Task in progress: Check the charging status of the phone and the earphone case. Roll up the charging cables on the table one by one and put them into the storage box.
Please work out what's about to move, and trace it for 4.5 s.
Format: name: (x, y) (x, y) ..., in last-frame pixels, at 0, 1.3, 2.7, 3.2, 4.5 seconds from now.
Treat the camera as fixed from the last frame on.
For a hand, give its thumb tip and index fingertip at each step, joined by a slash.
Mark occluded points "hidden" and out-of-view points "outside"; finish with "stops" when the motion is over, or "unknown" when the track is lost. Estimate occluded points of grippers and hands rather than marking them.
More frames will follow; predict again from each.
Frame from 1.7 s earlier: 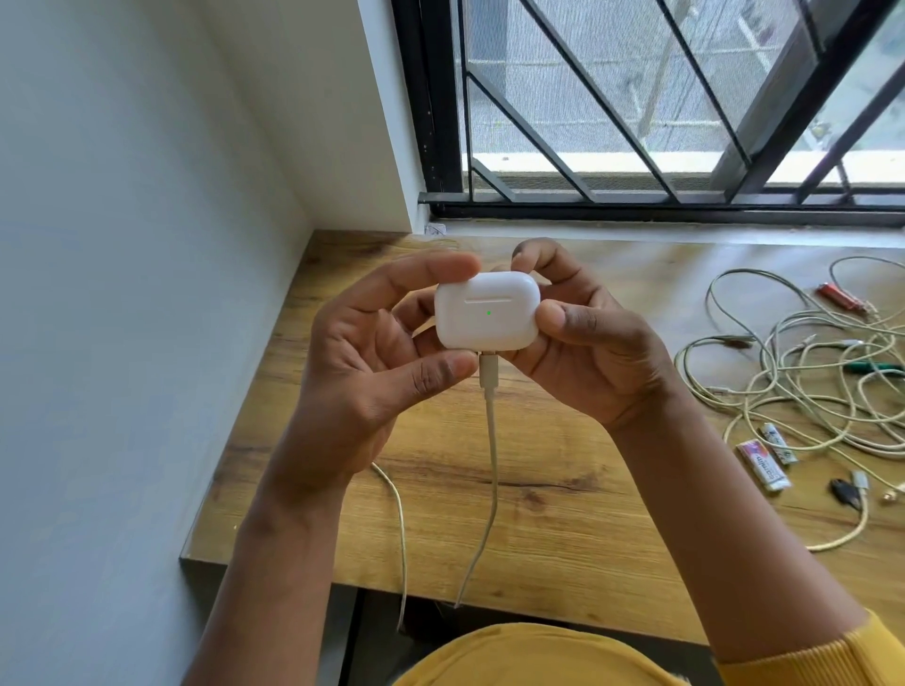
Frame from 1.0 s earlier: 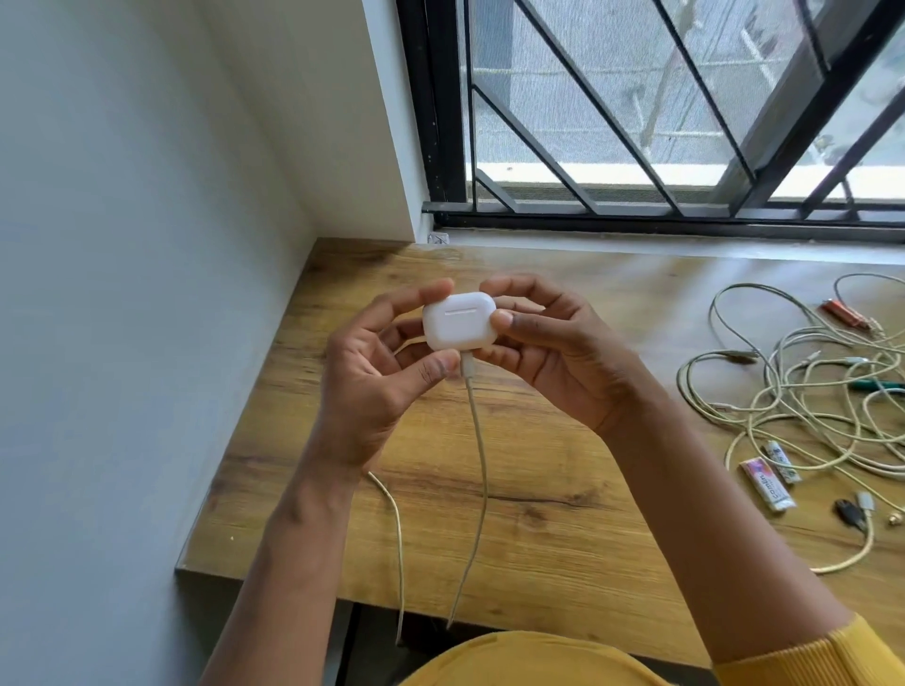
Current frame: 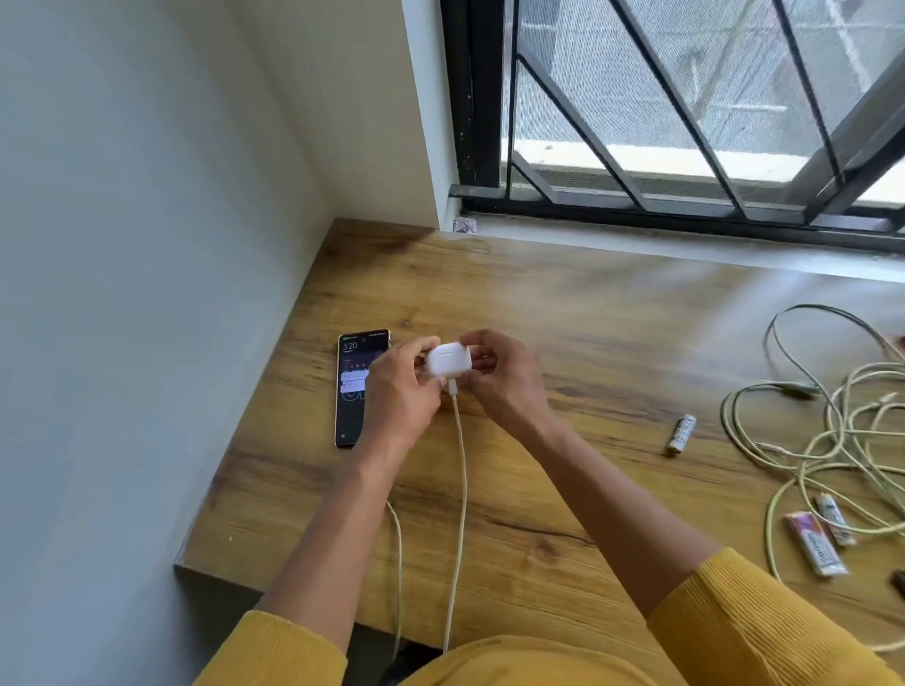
left hand: (441, 382)/(435, 339) (438, 401)/(439, 371) (683, 489)/(706, 477) (721, 503)/(744, 491) outside
right hand: (457, 382)/(463, 347) (479, 381)/(476, 359) (783, 491)/(781, 475) (844, 529)/(839, 511) outside

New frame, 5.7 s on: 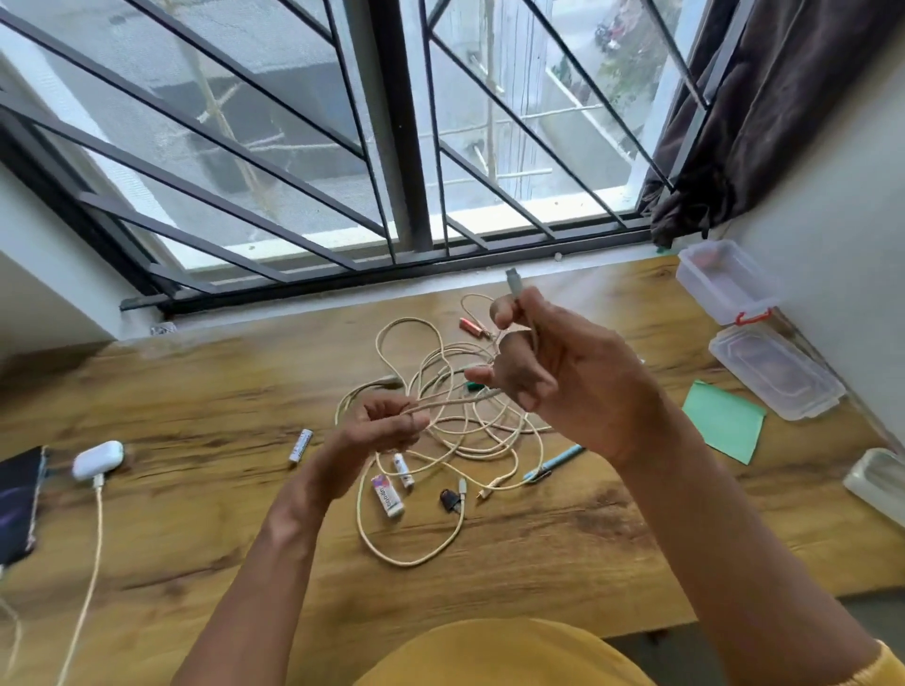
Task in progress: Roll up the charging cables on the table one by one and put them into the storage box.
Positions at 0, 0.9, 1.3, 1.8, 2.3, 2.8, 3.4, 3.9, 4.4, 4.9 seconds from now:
cream charging cable: (474, 389) (379, 362) (392, 351) (344, 401) (390, 352) (384, 331) (357, 403) (372, 382) (393, 339) (354, 448)
left hand: (432, 420)/(406, 442) (373, 357)/(384, 384) (394, 381)/(402, 405) (378, 375)/(339, 378) (369, 359)/(372, 388) (382, 369)/(400, 406) (353, 370)/(345, 404) (350, 360)/(372, 384) (394, 405)/(414, 412) (366, 392)/(359, 390)
right hand: (523, 299)/(495, 336) (405, 370)/(393, 399) (437, 297)/(397, 324) (358, 439)/(409, 474) (366, 402)/(398, 383) (415, 295)/(400, 310) (365, 400)/(352, 439) (352, 444)/(366, 417) (400, 308)/(391, 338) (360, 481)/(397, 513)

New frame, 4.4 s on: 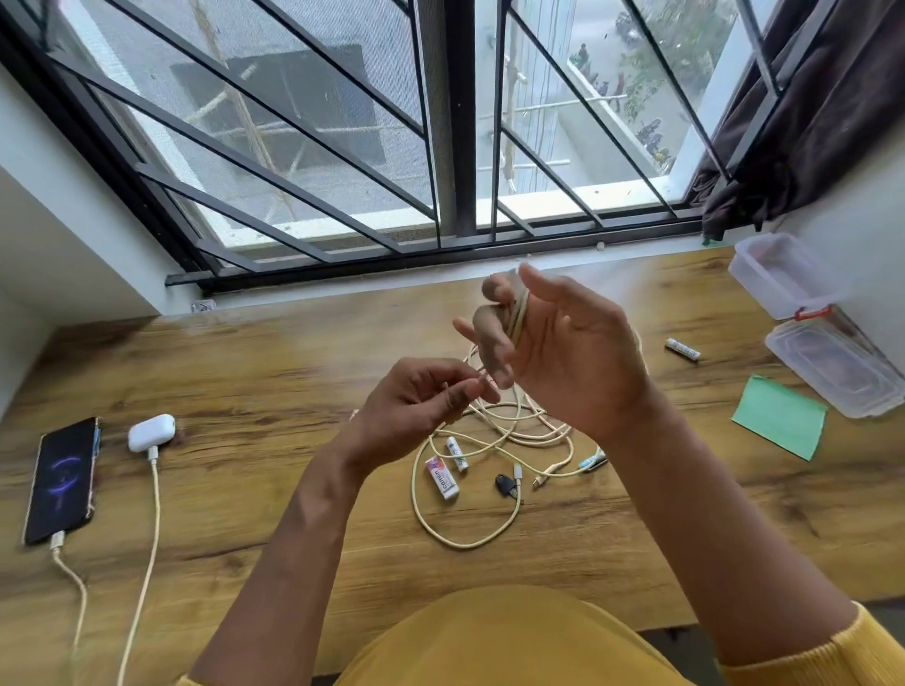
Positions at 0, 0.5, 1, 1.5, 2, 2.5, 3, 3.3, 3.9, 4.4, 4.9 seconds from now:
cream charging cable: (516, 314) (462, 424) (493, 328) (472, 384) (451, 416) (475, 375) (483, 374) (475, 369) (476, 375) (452, 359) (449, 351)
left hand: (478, 385)/(495, 394) (450, 371)/(441, 369) (451, 365)/(464, 382) (456, 399)/(460, 397) (441, 397)/(449, 372) (445, 373)/(467, 350) (451, 364)/(474, 337) (443, 358)/(464, 335) (450, 366)/(464, 352) (431, 358)/(435, 351) (430, 350)/(438, 350)
right hand: (511, 285)/(500, 315) (446, 460)/(483, 493) (443, 374)/(452, 355) (452, 359)/(479, 411) (428, 468)/(473, 465) (455, 431)/(476, 419) (489, 346)/(484, 384) (480, 339)/(451, 381) (476, 335)/(471, 370) (480, 332)/(465, 350) (464, 360)/(469, 358)

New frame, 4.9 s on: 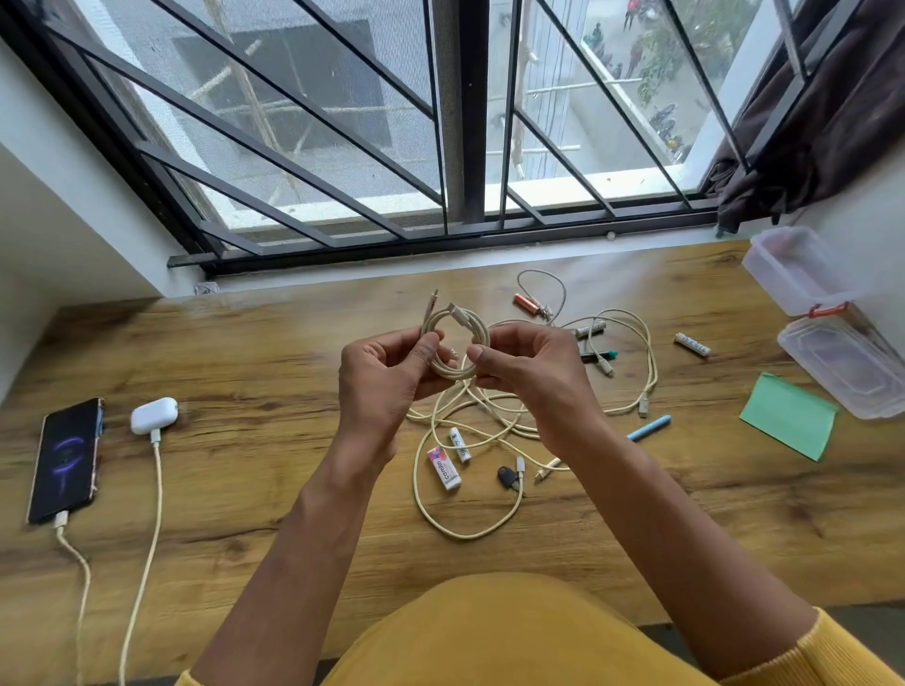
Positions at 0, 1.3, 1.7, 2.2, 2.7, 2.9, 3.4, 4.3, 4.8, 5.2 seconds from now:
cream charging cable: (455, 342) (462, 352) (431, 335) (447, 325) (455, 341) (451, 346) (443, 351) (441, 344) (463, 334) (469, 321)
left hand: (436, 341)/(444, 341) (443, 344)/(449, 350) (410, 327)/(411, 331) (423, 321)/(429, 318) (434, 332)/(441, 335) (434, 336)/(437, 346) (421, 341)/(426, 344) (418, 336)/(428, 345) (432, 328)/(441, 335) (426, 336)/(433, 324)
right hand: (470, 352)/(475, 350) (457, 350)/(458, 339) (468, 338)/(481, 330) (491, 348)/(491, 333) (473, 362)/(464, 349) (471, 365)/(461, 349) (465, 354)/(476, 324) (465, 348)/(467, 339) (488, 338)/(494, 328) (495, 328)/(503, 317)

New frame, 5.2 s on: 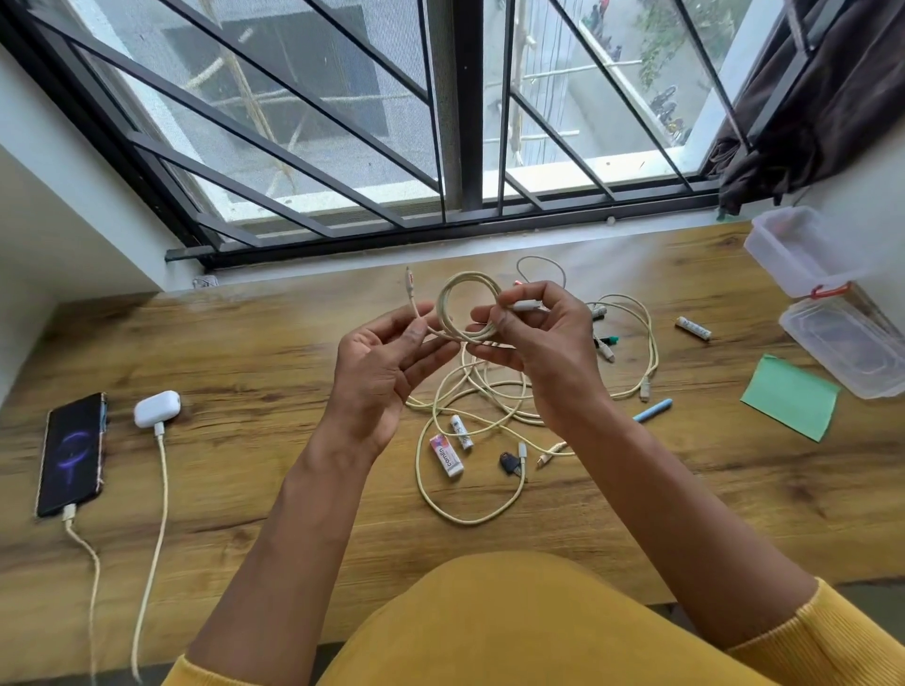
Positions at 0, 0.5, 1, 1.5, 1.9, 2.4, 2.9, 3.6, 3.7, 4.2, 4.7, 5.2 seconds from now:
cream charging cable: (468, 307) (458, 311) (454, 316) (458, 330) (454, 328) (453, 341) (451, 348) (477, 364) (483, 369) (596, 357) (768, 280) (827, 212)
left hand: (425, 324)/(432, 311) (418, 309)/(439, 321) (444, 321)/(445, 319) (433, 344)/(454, 341) (432, 314)/(439, 331) (418, 306)/(426, 326) (413, 311)/(432, 335) (458, 365)/(457, 343) (463, 368)/(463, 344) (548, 356)/(548, 341) (733, 290)/(736, 281) (817, 212)/(807, 207)
right hand: (494, 314)/(502, 303) (484, 318)/(489, 307) (481, 322)/(484, 313) (482, 331)/(481, 324) (478, 324)/(483, 312) (476, 338)/(480, 323) (469, 342)/(474, 327) (493, 357)/(503, 346) (502, 365)/(511, 355) (622, 364)/(629, 354) (793, 284)/(795, 279) (847, 232)/(847, 218)

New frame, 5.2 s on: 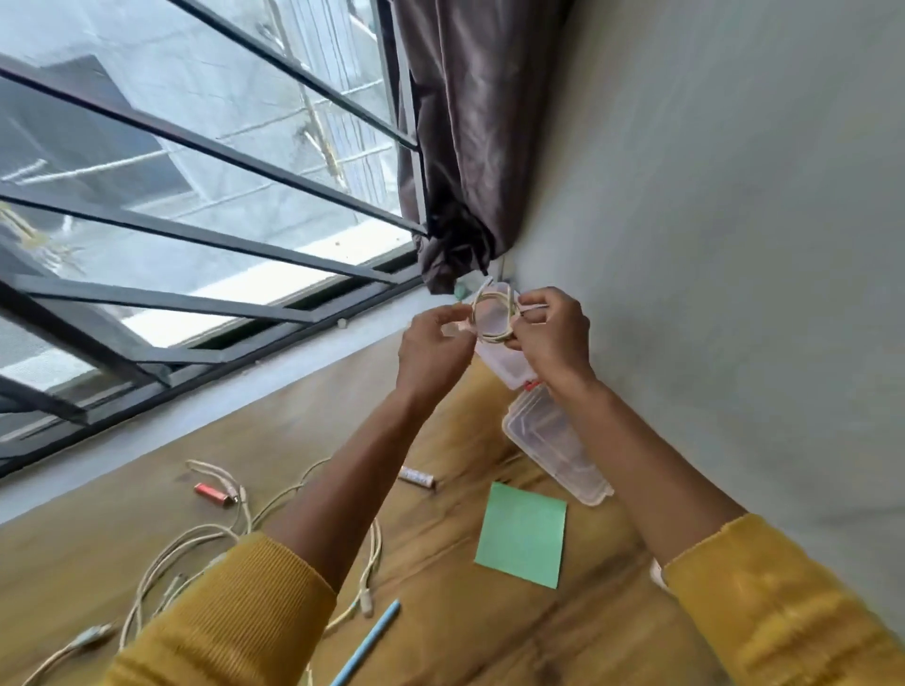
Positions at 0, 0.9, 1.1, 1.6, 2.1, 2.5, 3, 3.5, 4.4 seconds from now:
cream charging cable: (493, 314) (497, 321) (494, 331) (494, 331) (406, 389) (255, 546) outside outside hidden
clear plastic storage box: (503, 344) (503, 344) (503, 344) (508, 338) (421, 393) (253, 559) outside outside outside
left hand: (474, 329)/(475, 312) (484, 319)/(486, 310) (468, 304)/(467, 287) (446, 317)/(463, 309) (357, 387)/(354, 373) (189, 583)/(191, 561) outside outside outside
right hand: (523, 325)/(521, 307) (508, 334)/(509, 335) (537, 318)/(532, 311) (575, 345)/(566, 336) (494, 362)/(486, 343) (333, 495)/(324, 451) outside outside outside

